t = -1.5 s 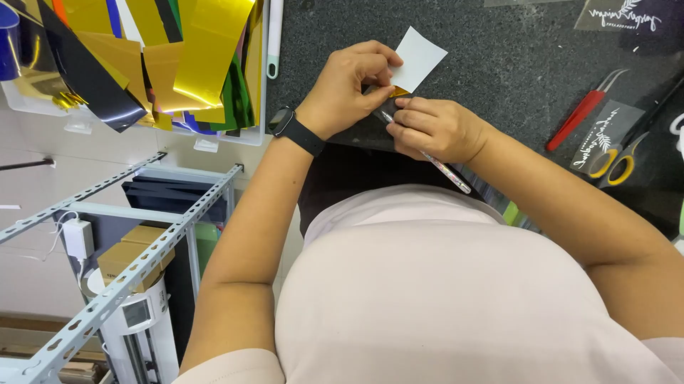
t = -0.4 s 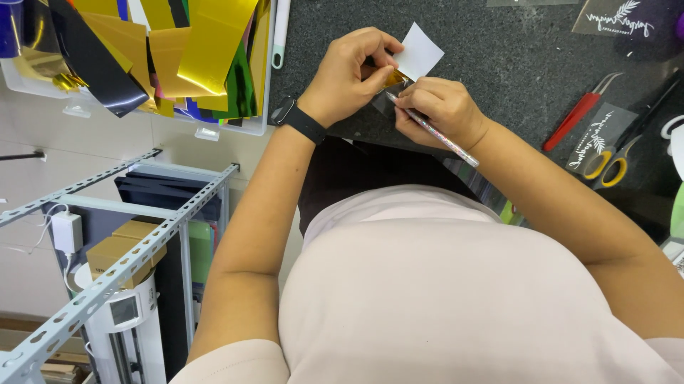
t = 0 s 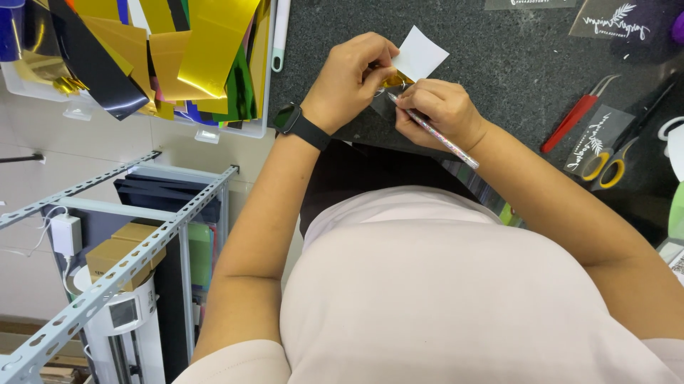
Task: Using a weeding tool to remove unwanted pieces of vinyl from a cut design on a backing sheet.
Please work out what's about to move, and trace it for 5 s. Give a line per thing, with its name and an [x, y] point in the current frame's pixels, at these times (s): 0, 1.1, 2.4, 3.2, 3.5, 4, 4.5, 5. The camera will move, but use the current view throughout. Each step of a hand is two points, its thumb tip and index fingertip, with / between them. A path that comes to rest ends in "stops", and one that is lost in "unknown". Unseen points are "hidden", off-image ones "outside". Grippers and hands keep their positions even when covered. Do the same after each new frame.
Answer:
floral weeding pen: [434, 131] [434, 130] [517, 130] [501, 125] [496, 117] [506, 110] [513, 102] [513, 99]
gold and white vinyl piece on clear backing: [409, 69] [408, 68] [479, 79] [473, 81] [469, 78] stops
left hand: [385, 68]/[379, 71] [386, 66]/[378, 72] [459, 112]/[453, 107] [443, 113]/[462, 106] stops
right hand: [402, 102]/[405, 107] [401, 101]/[405, 107] [472, 103]/[476, 101] [471, 91]/[474, 96] [477, 80]/[475, 86] [480, 79]/[478, 83] [481, 73]/[481, 77] [485, 65]/[483, 70]

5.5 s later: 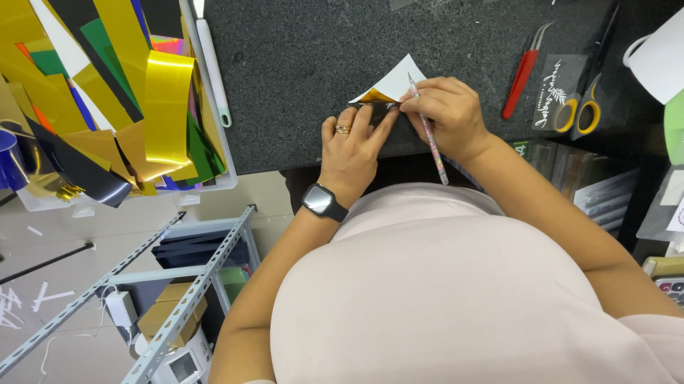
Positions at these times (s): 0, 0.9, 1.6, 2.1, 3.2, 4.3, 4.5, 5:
floral weeding pen: [429, 129] [430, 101] [413, 105] [415, 96] [427, 108] [421, 101] [419, 97] [415, 92]
right hand: [401, 101]/[401, 110] [403, 78]/[404, 79] [385, 85]/[393, 85] [393, 80]/[398, 78] [414, 86]/[411, 91] [430, 83]/[413, 86] [432, 78]/[412, 83] [423, 73]/[410, 79]

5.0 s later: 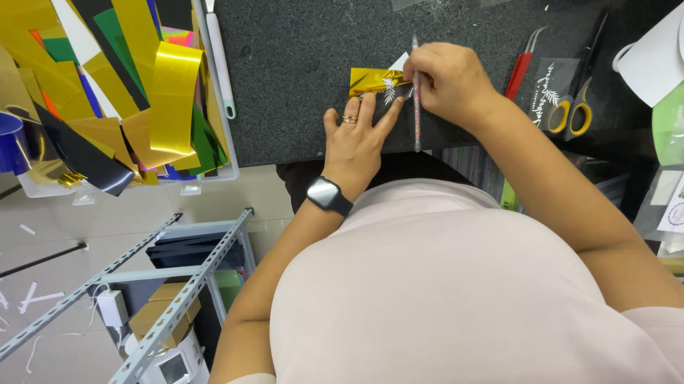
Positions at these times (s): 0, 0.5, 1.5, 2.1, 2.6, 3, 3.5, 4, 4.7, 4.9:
floral weeding pen: [416, 91] [412, 119] [414, 91] [419, 85] [422, 80] [422, 85] [416, 137] [450, 111] [449, 111] [450, 104]
left hand: [370, 129]/[399, 101] [393, 140]/[400, 104] [401, 146]/[399, 104] [400, 148]/[397, 105] [399, 149]/[396, 106] [403, 145]/[395, 110] [382, 117]/[373, 119] [375, 109]/[383, 100] [375, 105]/[383, 102] [366, 98]/[382, 95]
right hand: [424, 72]/[411, 78] [406, 94]/[406, 110] [424, 69]/[410, 79] [416, 67]/[413, 69] [407, 62]/[416, 64] [408, 71]/[414, 72] [386, 129]/[398, 121] [407, 100]/[408, 103] stops

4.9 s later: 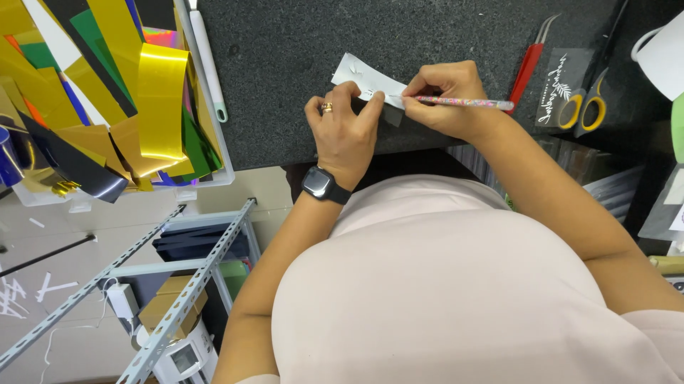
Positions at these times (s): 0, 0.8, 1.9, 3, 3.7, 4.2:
floral weeding pen: [453, 101] [453, 72] [445, 89] stops
left hand: [364, 97]/[380, 94] [366, 80]/[382, 83] [378, 108]/[373, 105] [379, 110]/[388, 93] [382, 113]/[386, 97] [382, 119]/[387, 98]
right hand: [407, 98]/[407, 102] [406, 89]/[406, 93] [393, 89]/[402, 83] stops

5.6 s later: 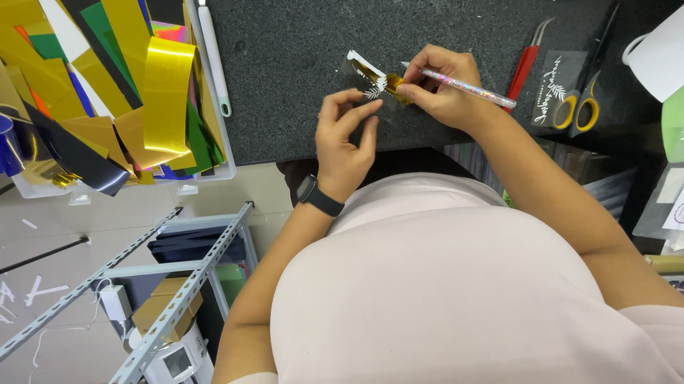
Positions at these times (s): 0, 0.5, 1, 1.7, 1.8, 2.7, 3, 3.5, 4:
floral weeding pen: [460, 84] [458, 84] [453, 107] [442, 137] [431, 142] [418, 145] stops
left hand: [371, 115]/[379, 103] [370, 114]/[373, 98] [375, 109]/[377, 107] [367, 99]/[367, 99] [365, 101]/[369, 98] [361, 103]/[365, 93] [364, 104]/[365, 94] [361, 115]/[364, 95] [370, 122]/[369, 107]
right hand: [395, 86]/[408, 83] [397, 86]/[408, 83] [398, 98]/[405, 90] [407, 115]/[405, 110] [399, 117]/[396, 117] [379, 122]/[383, 126] stops

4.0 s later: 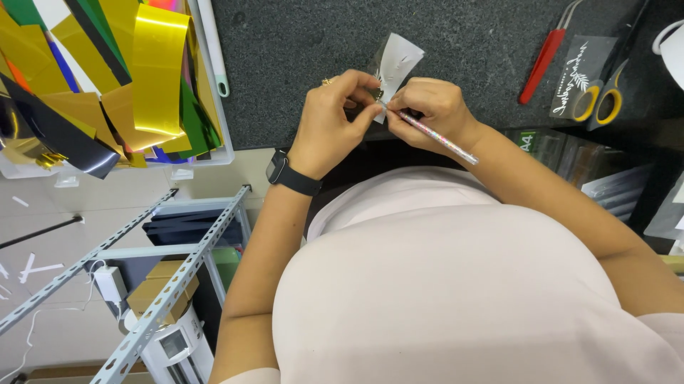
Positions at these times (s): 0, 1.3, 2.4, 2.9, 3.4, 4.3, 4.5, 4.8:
floral weeding pen: [430, 132] [437, 124] [400, 93] [402, 87] [420, 60] [405, 47] [407, 47] [510, 63]
gold and white vinyl piece on clear backing: [391, 75] [388, 79] [384, 71] [382, 75] [379, 69] [376, 63] stops
left hand: [378, 108]/[379, 91] [379, 113]/[376, 94] [378, 110]/[372, 96] [371, 104]/[371, 95] [384, 101]/[375, 97] [379, 97]/[396, 92] [375, 101]/[396, 91] [381, 101]/[395, 73]
right hand: [385, 109]/[392, 115] [389, 107]/[391, 109] [386, 106]/[402, 107] [396, 102]/[405, 107] [407, 85]/[421, 92] [404, 56]/[414, 55] [405, 56]/[414, 55] [472, 53]/[439, 77]

